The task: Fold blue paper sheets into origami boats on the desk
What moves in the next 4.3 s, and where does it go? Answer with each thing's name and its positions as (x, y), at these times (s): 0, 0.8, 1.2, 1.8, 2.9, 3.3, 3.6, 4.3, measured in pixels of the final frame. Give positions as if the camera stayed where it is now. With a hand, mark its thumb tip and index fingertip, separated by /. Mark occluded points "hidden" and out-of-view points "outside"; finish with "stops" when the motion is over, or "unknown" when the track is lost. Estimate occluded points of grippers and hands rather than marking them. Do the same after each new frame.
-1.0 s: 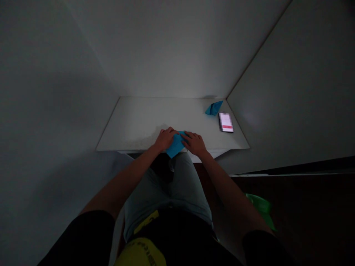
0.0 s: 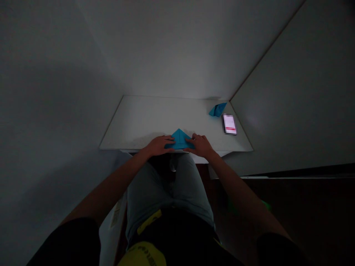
left hand: (173, 150)/(175, 144) (177, 142)/(175, 138) (181, 144)/(184, 139) (181, 150)/(177, 137) (171, 137)/(170, 131) (181, 142)/(185, 138) (180, 147)/(184, 142) (172, 154)/(174, 141)
right hand: (183, 149)/(186, 140) (186, 138)/(186, 136) (186, 143)/(183, 139) (185, 152)/(188, 137) (192, 139)/(192, 138) (190, 147)/(189, 140) (191, 151)/(189, 148) (191, 138)/(191, 135)

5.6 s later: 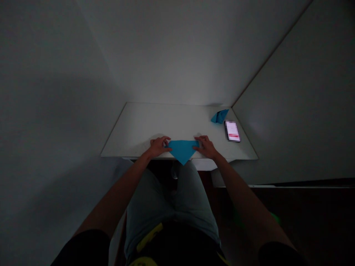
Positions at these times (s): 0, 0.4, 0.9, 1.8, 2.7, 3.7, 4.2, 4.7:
blue origami paper sheet: (183, 150) (183, 151) (182, 151) (182, 151) (183, 158) (182, 139) stops
left hand: (171, 150)/(170, 141) (170, 150)/(169, 142) (171, 151)/(169, 144) (168, 146)/(169, 144) (170, 157)/(170, 155) (172, 147)/(170, 143) stops
right hand: (194, 148)/(194, 138) (193, 149)/(193, 142) (193, 149)/(193, 144) (196, 148)/(195, 144) (194, 158)/(195, 155) (193, 145)/(193, 141) stops

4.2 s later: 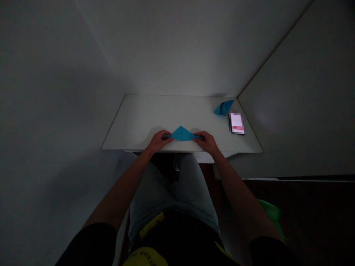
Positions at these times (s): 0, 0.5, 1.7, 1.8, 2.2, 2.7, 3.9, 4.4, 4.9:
blue origami paper sheet: (181, 134) (181, 133) (183, 133) (183, 133) (180, 136) (178, 132) (177, 138) (178, 140) (178, 142)
left hand: (172, 139)/(171, 136) (171, 138)/(170, 135) (175, 140)/(172, 134) (175, 139)/(172, 135) (175, 139)/(173, 141) (172, 141)/(175, 131) (174, 140)/(175, 137) (172, 137)/(173, 130) (179, 153)/(180, 136)
right hand: (193, 138)/(194, 135) (193, 136)/(194, 136) (196, 133)/(196, 131) (196, 132)/(196, 131) (185, 134)/(186, 126) (184, 142)/(181, 136) (185, 139)/(184, 138) (187, 137)/(184, 134) (183, 145)/(180, 138)

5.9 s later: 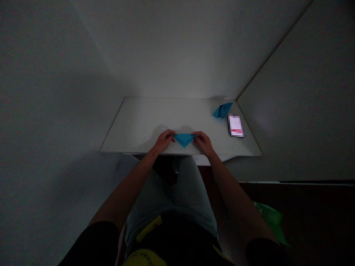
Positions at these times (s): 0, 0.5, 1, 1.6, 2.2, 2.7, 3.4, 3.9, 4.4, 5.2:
blue origami paper sheet: (184, 139) (184, 139) (182, 131) (180, 134) (182, 137) (180, 136) (180, 139) (181, 138) (181, 131) (181, 134)
left hand: (175, 135)/(175, 135) (178, 138)/(176, 132) (180, 142)/(177, 141) (183, 141)/(179, 135) (176, 138)/(180, 132) (179, 138)/(178, 133) (179, 132)/(178, 135) (179, 131)/(178, 133) (165, 125)/(166, 130) (168, 125)/(168, 133)
right hand: (193, 136)/(191, 135) (191, 137)/(192, 131) (182, 136)/(184, 130) (181, 138)/(181, 130) (187, 135)/(185, 131) (184, 137)/(186, 131) (184, 134)/(185, 136) (186, 132)/(186, 137) (196, 129)/(196, 133) (187, 136)/(191, 132)

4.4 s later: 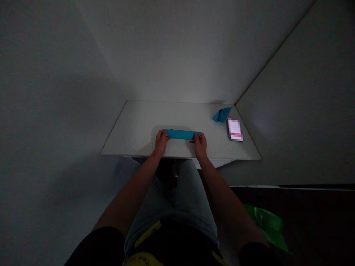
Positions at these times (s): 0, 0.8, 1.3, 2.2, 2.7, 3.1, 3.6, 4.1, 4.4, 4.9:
blue origami paper sheet: (181, 134) (182, 138) (186, 142) hidden hidden (229, 115) (222, 112) (223, 115) (225, 108) (171, 135)
left hand: (166, 128)/(166, 133) (168, 128)/(168, 137) (174, 127)/(175, 133) (171, 144)/(169, 137) (171, 145)/(169, 137) (172, 144)/(169, 137) (171, 145)/(169, 137) (172, 145)/(169, 137) (172, 144)/(170, 136) (175, 144)/(168, 130)
right hand: (196, 133)/(196, 136) (187, 139)/(191, 136) (192, 152)/(191, 145) unknown

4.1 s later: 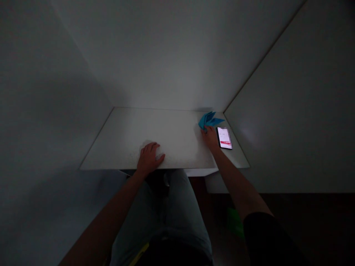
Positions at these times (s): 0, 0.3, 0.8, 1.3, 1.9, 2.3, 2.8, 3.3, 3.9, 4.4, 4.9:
blue origami paper sheet: (212, 123) (214, 117) (162, 145) (160, 154) (168, 154) (169, 151) (170, 147) (167, 149) stops
left hand: (162, 154)/(159, 146) (163, 154)/(160, 145) (165, 153)/(158, 139) (161, 147)/(162, 146) (167, 143)/(167, 145) (163, 141)/(163, 143) (170, 150)/(164, 144) (162, 142)/(161, 147) (161, 145)/(159, 148) (162, 144)/(160, 148) (160, 141)/(158, 145)
right hand: (203, 130)/(204, 126) (208, 125)/(208, 122) (178, 150)/(177, 146) (175, 151)/(174, 149) (173, 153)/(171, 146) (177, 150)/(175, 145) (178, 148)/(178, 143) (175, 149)/(177, 143) (168, 145)/(170, 142) (166, 140)/(168, 141) (181, 131)/(184, 135)

